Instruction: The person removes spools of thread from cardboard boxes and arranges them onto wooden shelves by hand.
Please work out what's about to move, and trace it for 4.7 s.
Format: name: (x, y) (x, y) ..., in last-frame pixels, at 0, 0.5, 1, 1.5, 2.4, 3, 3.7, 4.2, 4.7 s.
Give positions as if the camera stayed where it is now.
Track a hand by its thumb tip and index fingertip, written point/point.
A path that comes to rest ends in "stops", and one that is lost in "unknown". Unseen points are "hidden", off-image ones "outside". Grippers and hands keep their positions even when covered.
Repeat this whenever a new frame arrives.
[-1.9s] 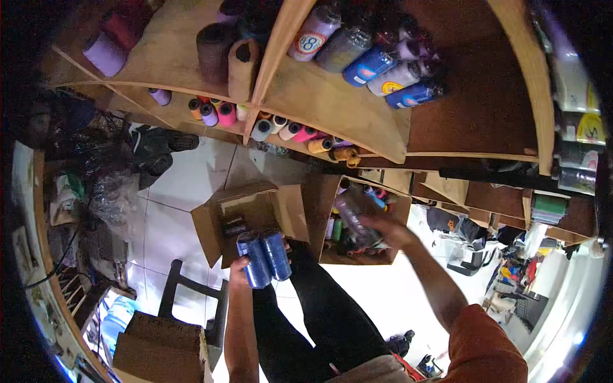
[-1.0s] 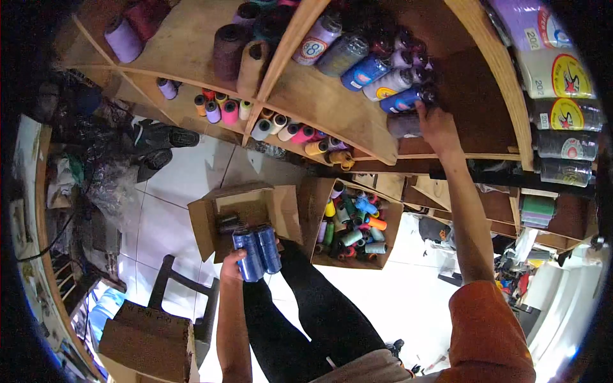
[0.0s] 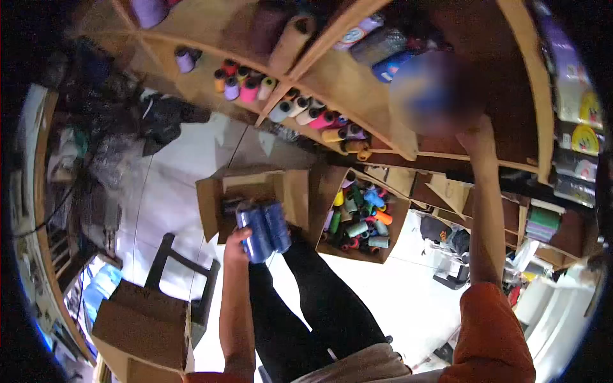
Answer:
blue wrapped thread spool: (276, 226) (311, 167) (350, 83) (348, 52) (346, 45) stops
blue wrapped thread spool: (254, 233) (277, 192) (273, 199) (268, 198) (282, 157) (376, 68) (371, 64) stops
left hand: (248, 232)/(274, 204) (260, 188)/(283, 171) (276, 192)/(281, 174) (270, 189)/(273, 174) (269, 146)/(279, 131) (290, 167)/(270, 128) (223, 209)/(221, 206) (242, 201)/(239, 188) (243, 201)/(238, 191)
right hand: (440, 114)/(459, 118) (322, 205)/(339, 162) (377, 69)/(388, 88) (338, 59)/(344, 65) (297, 180)/(309, 156) (362, 80)/(375, 75) (273, 189)/(275, 181) (247, 203)/(250, 198) (258, 202)/(259, 195)

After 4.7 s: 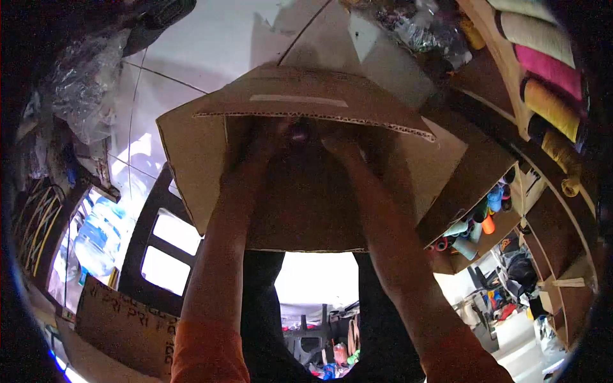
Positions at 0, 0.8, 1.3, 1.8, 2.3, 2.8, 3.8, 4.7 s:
lavender wrapped thread spool: hidden (381, 214) outside hidden hidden hidden hidden hidden
brown wrapped spool with yellow label: hidden (283, 194) outside hidden outside outside hidden hidden
left hand: (295, 129)/(290, 109) (308, 251)/(300, 179) unknown
right hand: (322, 135)/(327, 123) (454, 246)/(397, 248) unknown

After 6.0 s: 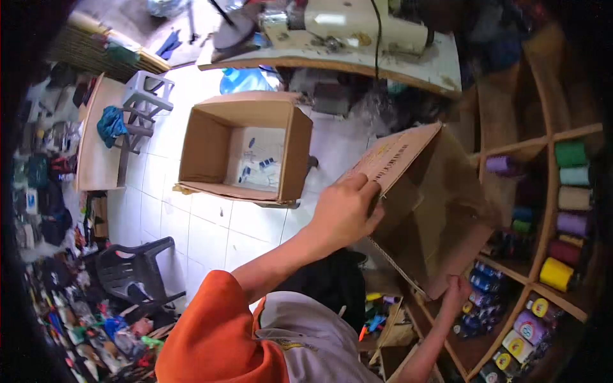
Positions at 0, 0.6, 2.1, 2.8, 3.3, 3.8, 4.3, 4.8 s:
cardboard box with open flaps: (431, 211) (191, 137) (309, 168) stops
cardboard box of assorted spools: (378, 316) (378, 316) (378, 316) (368, 308) (379, 257) (384, 261) stops
neon orange thread spool: (363, 332) (363, 332) (363, 332) (363, 332) (363, 332) (379, 274) (454, 323) hidden
green spool with loose thread: hidden hidden hidden hidden hidden hidden (383, 276) (418, 277)
left hand: (377, 206)/(375, 186) (92, 193)/(97, 186) (366, 312)/(372, 309) (367, 275)/(373, 274) (382, 215)/(390, 212) (379, 262)/(389, 256) (374, 274)/(374, 268) (404, 282)/(415, 275)
right hand: (454, 275)/(451, 274) (259, 196)/(276, 193) (300, 338)/(299, 335) (336, 302)/(337, 301) (340, 248)/(342, 246) (380, 281)/(386, 284) (455, 319)/(458, 329) (423, 323)/(424, 326)

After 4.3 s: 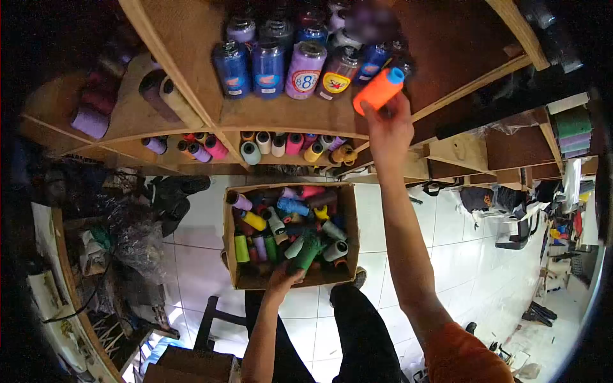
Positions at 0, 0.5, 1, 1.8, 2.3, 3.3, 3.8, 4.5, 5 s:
neon orange thread spool: (379, 91) hidden hidden (369, 78) stops
green spool with loose thread: (306, 251) (285, 211) (273, 243) (235, 98) (224, 93) stops
pale blue-grey thread spool: (335, 251) (335, 251) (330, 253) (325, 239) (322, 229) (261, 92) stops
grey thread spool: (333, 231) (333, 231) (330, 244) (324, 265) (322, 263) (261, 238) (267, 216) (313, 98) hidden
left hand: (303, 269)/(298, 260) (299, 238)/(288, 212) (285, 259)/(275, 241) (253, 116)/(222, 106) (271, 169)/(242, 158) (273, 269)/(258, 244) (283, 250)/(263, 222) (300, 225)/(279, 192) (249, 254)/(239, 247)
right hand: (366, 105)/(389, 91) (380, 172)/(388, 169) (325, 238)/(341, 227) (322, 247)/(332, 238) (321, 240)/(324, 228) (250, 122)/(278, 94) (297, 193)/(313, 168) (302, 120)/(328, 95) (302, 163)/(314, 148)

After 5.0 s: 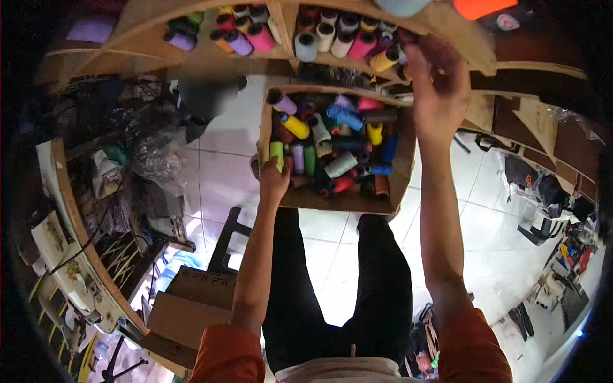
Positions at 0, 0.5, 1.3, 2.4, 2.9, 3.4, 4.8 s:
pale mint-grey thread spool: (340, 165) (336, 166) (495, 16) outside stops
tan thread spool: hidden hidden (345, 149) (493, 24) hidden hidden (494, 32)
blue spool with green core: (380, 169) (380, 169) (380, 169) (380, 169) (380, 169) (390, 161) (525, 33)
red thread spool: (342, 183) (342, 183) (342, 183) (342, 183) (342, 183) (344, 180) (447, 151)
left hand: (286, 166)/(275, 157) (301, 183)/(297, 173) (322, 158)/(313, 121) (376, 165)/(351, 119) (315, 174)/(309, 164) (343, 180)/(335, 168) (424, 174)/(442, 88)
right hand: (400, 59)/(420, 45) (340, 167)/(336, 151) (481, 30)/(506, 16) (477, 33)/(497, 29) (465, 91)/(480, 83) (385, 168)/(392, 155) (540, 51)/(546, 52)

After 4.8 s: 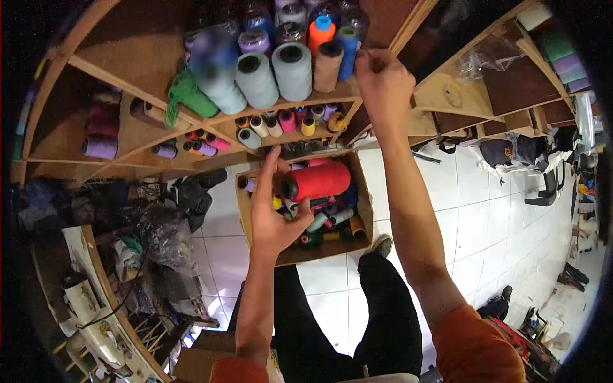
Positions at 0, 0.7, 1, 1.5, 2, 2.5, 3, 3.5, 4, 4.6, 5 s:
blue spool with green core: (346, 52) (433, 99) (446, 179) (412, 188) (302, 241) (289, 245) (275, 249) (242, 244) (217, 235) (217, 230) (216, 229)
red thread spool: (318, 181) (348, 110) (374, 64) (358, 69) (358, 69) (358, 69) (358, 69) (358, 69) (358, 69) (358, 69) hidden
dark navy thread spool: (314, 200) (314, 200) (314, 200) (314, 200) (314, 200) (306, 198) (271, 231) (238, 230) (211, 222) (212, 216) (203, 216)
dark purple thread spool: hidden hidden hidden hidden hidden (326, 210) (327, 213) (200, 220) (157, 141) (166, 124) (146, 154)
left hand: (302, 203)/(276, 152) (330, 126)/(321, 45) (376, 68)/(381, 39) (383, 82)/(391, 48) (309, 245)/(302, 232) (314, 197)/(312, 192) (272, 234)/(273, 224) (236, 242)/(231, 222) (209, 232)/(210, 214) (210, 224)/(212, 209) (211, 221)/(208, 209)
right hand: (359, 56)/(374, 47) (436, 112)/(462, 96) (451, 187)/(467, 173) (423, 196)/(432, 177) (334, 228)/(337, 208) (325, 220)/(327, 204) (332, 216)/(337, 202) (223, 219)/(220, 202) (160, 135)/(157, 120) (166, 118)/(161, 106) (189, 221)/(187, 205)

